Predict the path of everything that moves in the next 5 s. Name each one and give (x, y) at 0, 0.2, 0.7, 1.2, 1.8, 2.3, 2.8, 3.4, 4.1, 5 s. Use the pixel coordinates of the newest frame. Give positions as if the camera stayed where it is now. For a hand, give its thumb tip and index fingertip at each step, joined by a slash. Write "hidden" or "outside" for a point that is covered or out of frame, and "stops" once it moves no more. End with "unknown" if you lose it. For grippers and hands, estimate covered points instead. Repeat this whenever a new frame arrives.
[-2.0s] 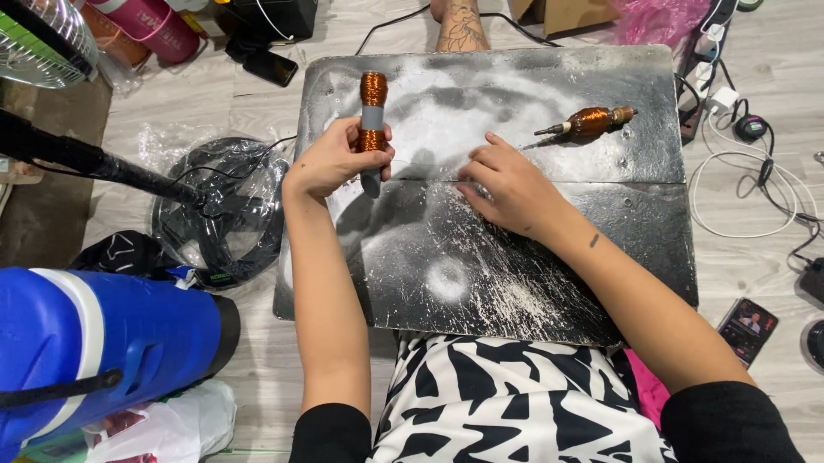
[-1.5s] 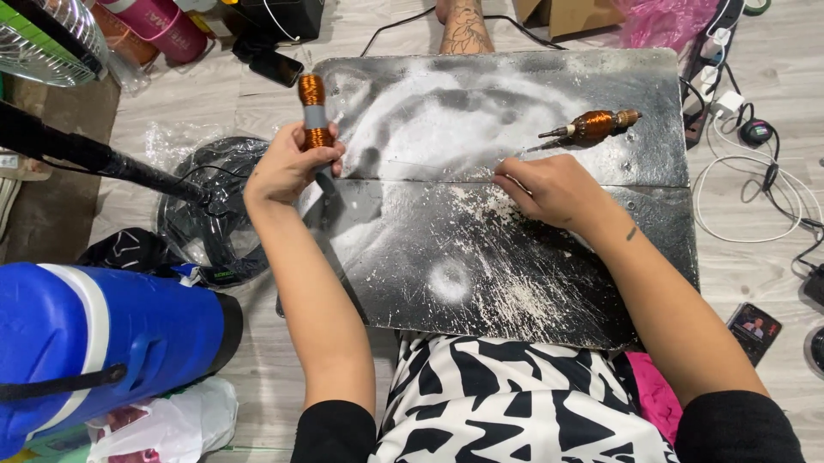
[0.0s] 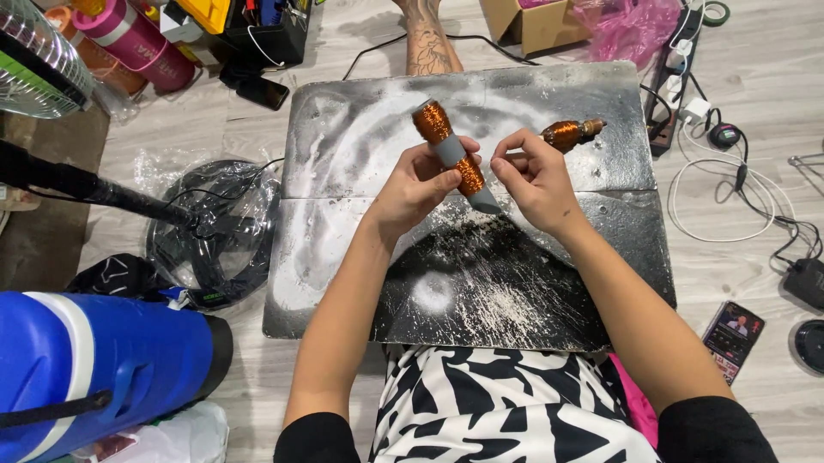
gray pipe wound with copper wire: (456, 158) (461, 160) (445, 131) (463, 162) (463, 158) (450, 137) (453, 156) (438, 129) (455, 152) (451, 151)
left hand: (463, 176)/(475, 150) (471, 177)/(481, 148) (463, 152)/(457, 123) (470, 190)/(478, 155) (471, 187)/(473, 155) (458, 160)/(458, 125) (461, 186)/(463, 154) (460, 152)/(451, 121) (462, 176)/(466, 143) (462, 175)/(463, 148)
right hand: (497, 160)/(494, 159) (489, 161)/(477, 161) (461, 197)/(455, 202) (491, 166)/(480, 159) (503, 167)/(491, 164) (472, 192)/(459, 193) (496, 162)/(486, 166) (467, 194)/(460, 194) (473, 186)/(473, 197) (499, 162)/(488, 158)

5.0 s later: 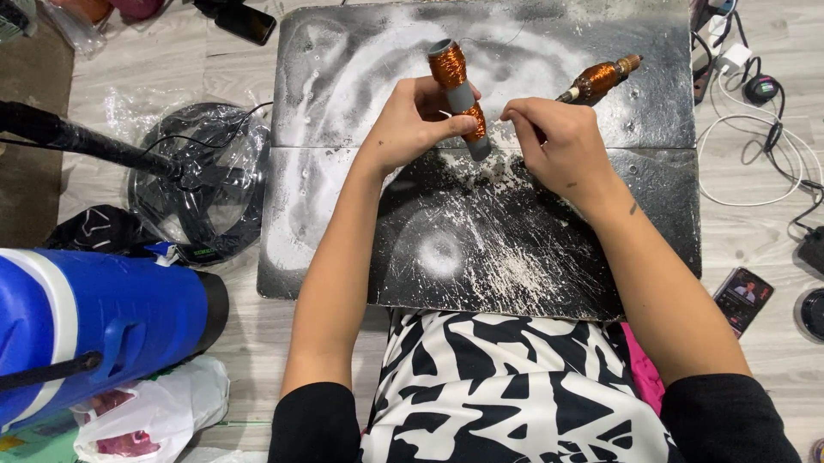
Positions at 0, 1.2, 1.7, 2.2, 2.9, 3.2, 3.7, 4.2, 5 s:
gray pipe wound with copper wire: (461, 103) (466, 93) (464, 80) (458, 105) (451, 75) (462, 95) (466, 84) (467, 71) (477, 74)
left hand: (473, 132)/(475, 100) (482, 119)/(481, 85) (478, 108)/(476, 65) (474, 132)/(474, 102) (473, 104)/(467, 69) (470, 123)/(482, 83) (465, 102)/(480, 55) (453, 82)/(476, 54) (478, 98)/(490, 63)
right hand: (516, 117)/(503, 111) (512, 117)/(501, 112) (490, 141)/(479, 144) (509, 113)/(495, 114) (489, 142)/(474, 141) (512, 118)/(498, 111) (510, 118)/(497, 113) (512, 121)/(498, 116) (514, 124)/(499, 120)

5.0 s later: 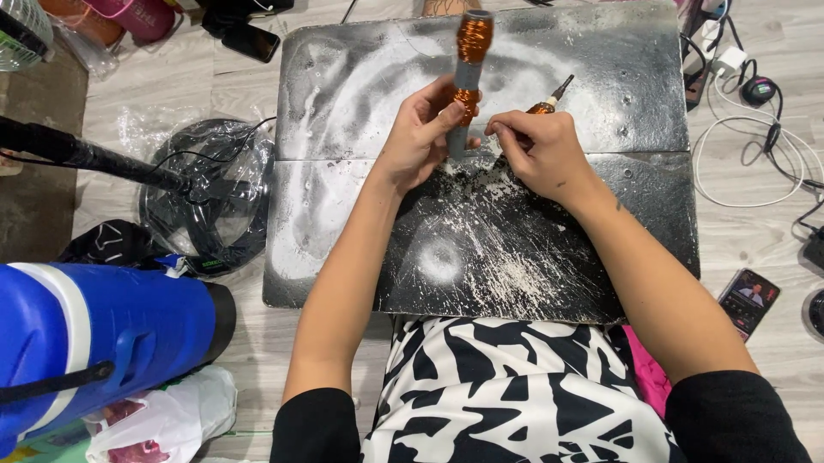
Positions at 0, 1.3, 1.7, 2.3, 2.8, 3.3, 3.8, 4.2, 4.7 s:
gray pipe wound with copper wire: (466, 86) (462, 76) (439, 74) (411, 76) (234, 61) (252, 66) (271, 108) (278, 117) (365, 132)
motor armature with copper windings: (538, 114) (538, 114) (531, 127) (538, 101) (553, 88) (554, 89) (541, 90) (541, 92) (547, 94)
left hand: (467, 108)/(479, 75) (463, 111)/(458, 61) (446, 104)/(437, 61) (407, 103)/(409, 61) (260, 92)/(224, 53) (276, 97)/(260, 50) (297, 123)/(275, 99) (307, 135)/(287, 108) (385, 158)/(381, 120)
right hand: (504, 132)/(490, 129) (570, 67)/(552, 69) (565, 123)/(549, 105) (577, 102)/(563, 96) (593, 88)/(582, 83) (589, 92)/(582, 80) (574, 88)/(565, 79) (570, 91)/(559, 77) (585, 89)/(567, 61)

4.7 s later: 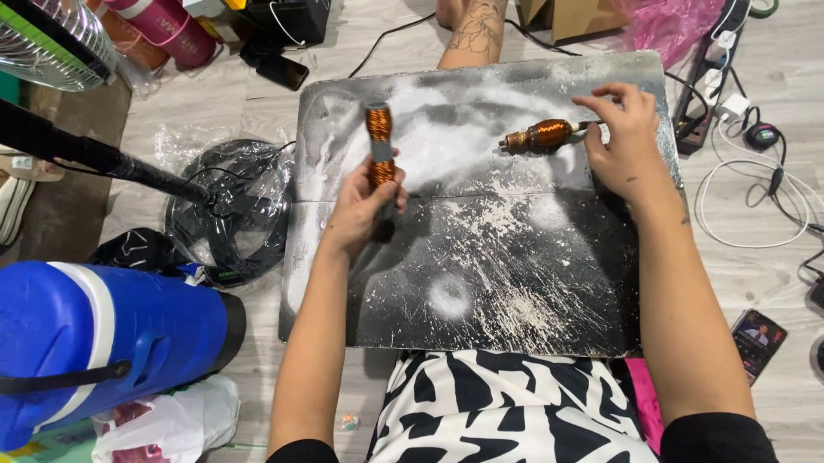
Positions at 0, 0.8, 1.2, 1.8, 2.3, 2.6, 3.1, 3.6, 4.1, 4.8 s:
gray pipe wound with copper wire: (381, 159) (452, 131) (461, 148) (446, 145) (460, 146) (465, 154) (447, 143) (452, 144) (463, 159) (444, 142)
left hand: (398, 185)/(397, 149) (458, 144)/(471, 125) (470, 162)/(479, 140) (459, 159)/(459, 130) (482, 162)/(470, 136) (483, 170)/(480, 142) (463, 154)/(458, 133) (476, 159)/(458, 138) (480, 166)/(474, 141) (466, 151)/(444, 129)
right hand: (590, 129)/(572, 103) (489, 164)/(488, 162) (497, 164)/(497, 164) (466, 191)/(461, 201) (503, 167)/(489, 164) (507, 158)/(493, 160) (469, 187)/(466, 197) (494, 175)/(480, 173) (505, 153)/(496, 152) (474, 194)/(470, 193)

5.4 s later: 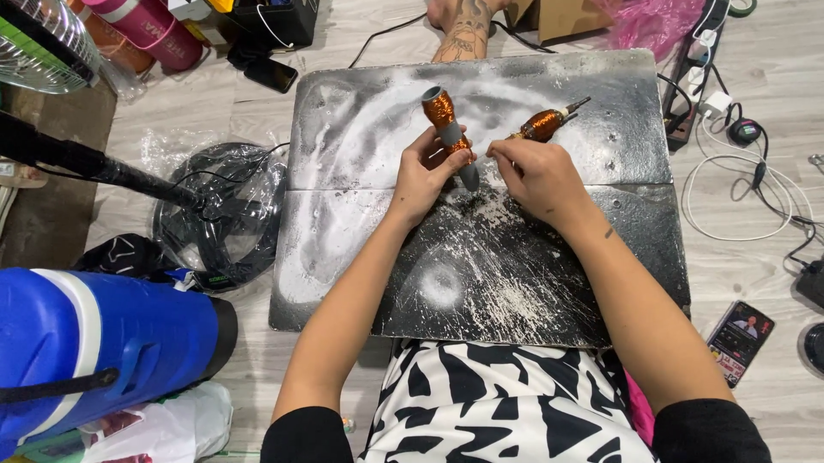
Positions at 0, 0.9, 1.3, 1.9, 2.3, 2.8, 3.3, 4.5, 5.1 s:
left hand: (471, 152)/(463, 129) (466, 153)/(454, 129) (475, 146)/(451, 126) (476, 152)/(460, 140) (480, 151)/(461, 140) (464, 170)/(466, 151) (462, 171)/(464, 145) (476, 170)/(477, 144) (473, 168)/(474, 141)
right hand: (500, 153)/(486, 147) (483, 158)/(469, 177) (462, 177)/(462, 197) (468, 181)/(459, 184) (474, 180)/(467, 184) (491, 169)/(481, 167) (496, 162)/(493, 162) (489, 163)/(484, 162) (491, 162)/(483, 160)

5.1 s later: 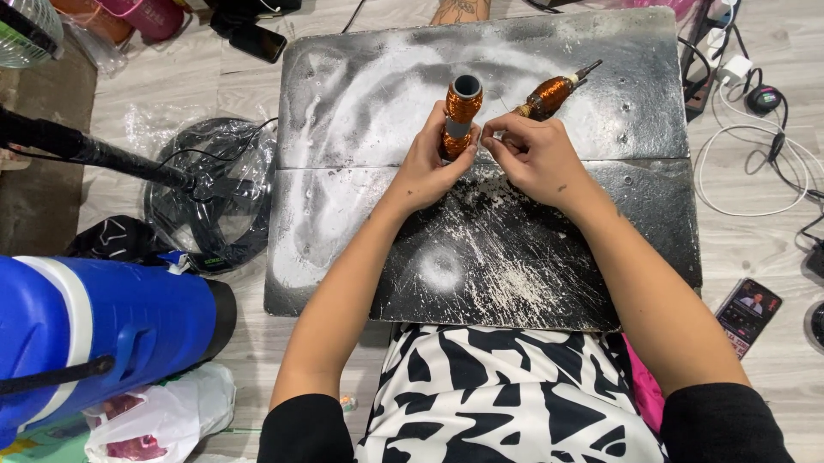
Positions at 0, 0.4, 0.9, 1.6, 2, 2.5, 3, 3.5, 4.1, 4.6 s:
right hand: (491, 141)/(482, 140) (485, 157)/(475, 154) (501, 135)/(495, 134) (504, 135)/(497, 136) (503, 135)/(498, 133) (493, 148)/(485, 142) (496, 146)/(485, 145) (492, 152)/(479, 150) (502, 157)/(491, 155) (505, 141)/(504, 139)

